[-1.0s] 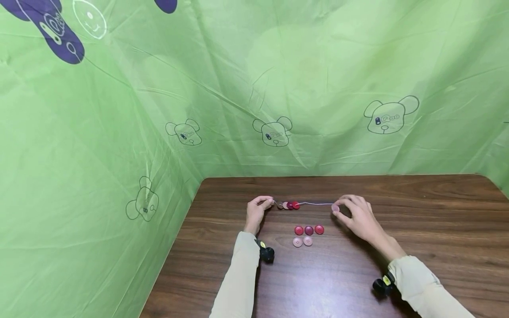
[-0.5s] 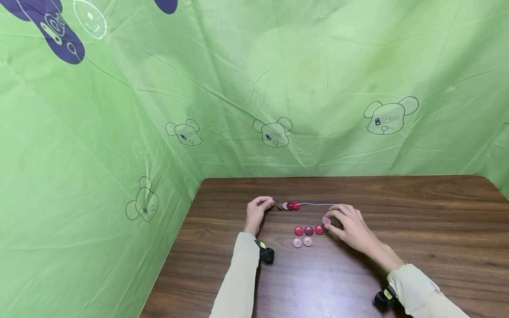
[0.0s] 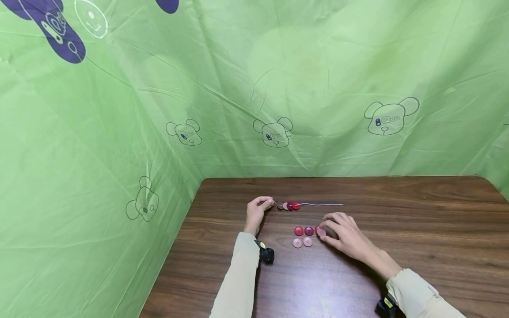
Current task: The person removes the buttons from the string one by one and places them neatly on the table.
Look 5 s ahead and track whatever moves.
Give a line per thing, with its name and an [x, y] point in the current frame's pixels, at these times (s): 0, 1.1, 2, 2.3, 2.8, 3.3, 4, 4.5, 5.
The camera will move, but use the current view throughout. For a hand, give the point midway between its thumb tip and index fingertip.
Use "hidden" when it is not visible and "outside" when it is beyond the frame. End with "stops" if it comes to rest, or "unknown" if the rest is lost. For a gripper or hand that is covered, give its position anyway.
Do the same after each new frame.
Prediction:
right hand: [321, 234] [318, 243] [318, 241] [319, 234] [314, 223] [306, 214] [299, 209] [294, 206] [294, 207]

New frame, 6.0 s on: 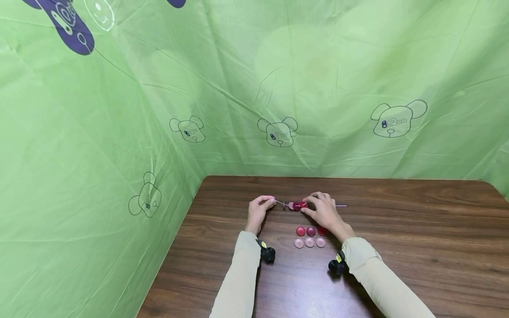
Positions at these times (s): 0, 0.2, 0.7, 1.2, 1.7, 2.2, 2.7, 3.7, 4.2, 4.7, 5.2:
red button: [303, 205] [305, 205] [309, 204] [313, 204] [316, 204] [319, 204] [322, 204] [328, 204] [330, 204] [333, 204] [338, 203]
thin lilac string with buttons: [301, 206] [301, 206] [303, 205] [307, 206] [308, 205] stops
right hand: [302, 207] [304, 207] [308, 206] [312, 206] [316, 206] [319, 206] [321, 206] [327, 206] [329, 206] [333, 206] [337, 205]

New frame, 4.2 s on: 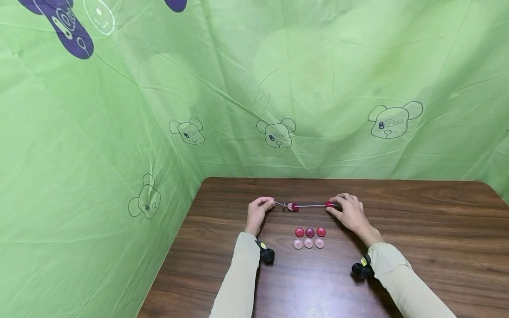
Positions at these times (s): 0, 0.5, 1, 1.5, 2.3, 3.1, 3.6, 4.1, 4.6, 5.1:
red button: [329, 205] [332, 205] [337, 203] [340, 204] [345, 203] [351, 203] [353, 203] [356, 203] [351, 205] [343, 212]
right hand: [329, 206] [332, 206] [336, 205] [340, 205] [346, 205] [352, 205] [354, 205] [358, 204] [352, 207] [342, 215]

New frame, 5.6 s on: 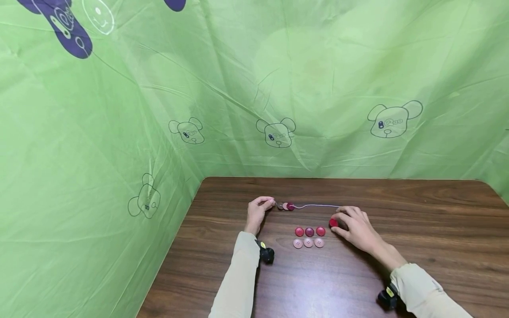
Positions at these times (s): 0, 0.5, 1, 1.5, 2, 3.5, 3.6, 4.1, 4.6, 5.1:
thin lilac string with buttons: [308, 205] [308, 204] [308, 205] [308, 205] [307, 205] [305, 206] [305, 206] [299, 207] [285, 206] [284, 206]
right hand: [333, 225] [330, 231] [330, 232] [331, 233] [330, 232] [302, 210] [300, 210] [294, 209] [289, 208] [289, 208]

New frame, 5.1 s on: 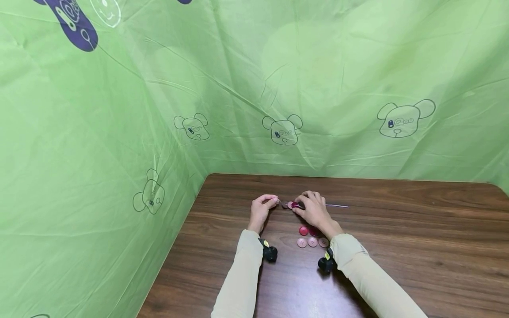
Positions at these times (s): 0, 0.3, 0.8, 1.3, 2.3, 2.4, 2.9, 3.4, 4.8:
dark magenta button: [296, 205] [298, 205] [302, 204] [306, 203] [312, 202] [312, 202] [315, 202] [321, 202] [330, 202]
thin lilac string with buttons: [289, 205] [290, 205] [294, 205] [299, 204] [304, 203] [305, 203] [307, 203] [310, 203] [313, 204]
right hand: [294, 207] [296, 206] [300, 206] [305, 205] [311, 204] [312, 204] [315, 204] [320, 204] [331, 204]

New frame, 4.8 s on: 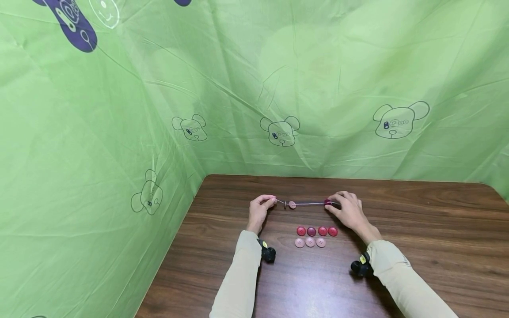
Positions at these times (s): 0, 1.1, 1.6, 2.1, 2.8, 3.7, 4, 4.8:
dark magenta button: [327, 202] [333, 203] [338, 204] [341, 204] [346, 204] [351, 204] [352, 203] [356, 204]
right hand: [328, 205] [334, 205] [338, 206] [341, 206] [347, 206] [351, 206] [354, 206] [358, 206]

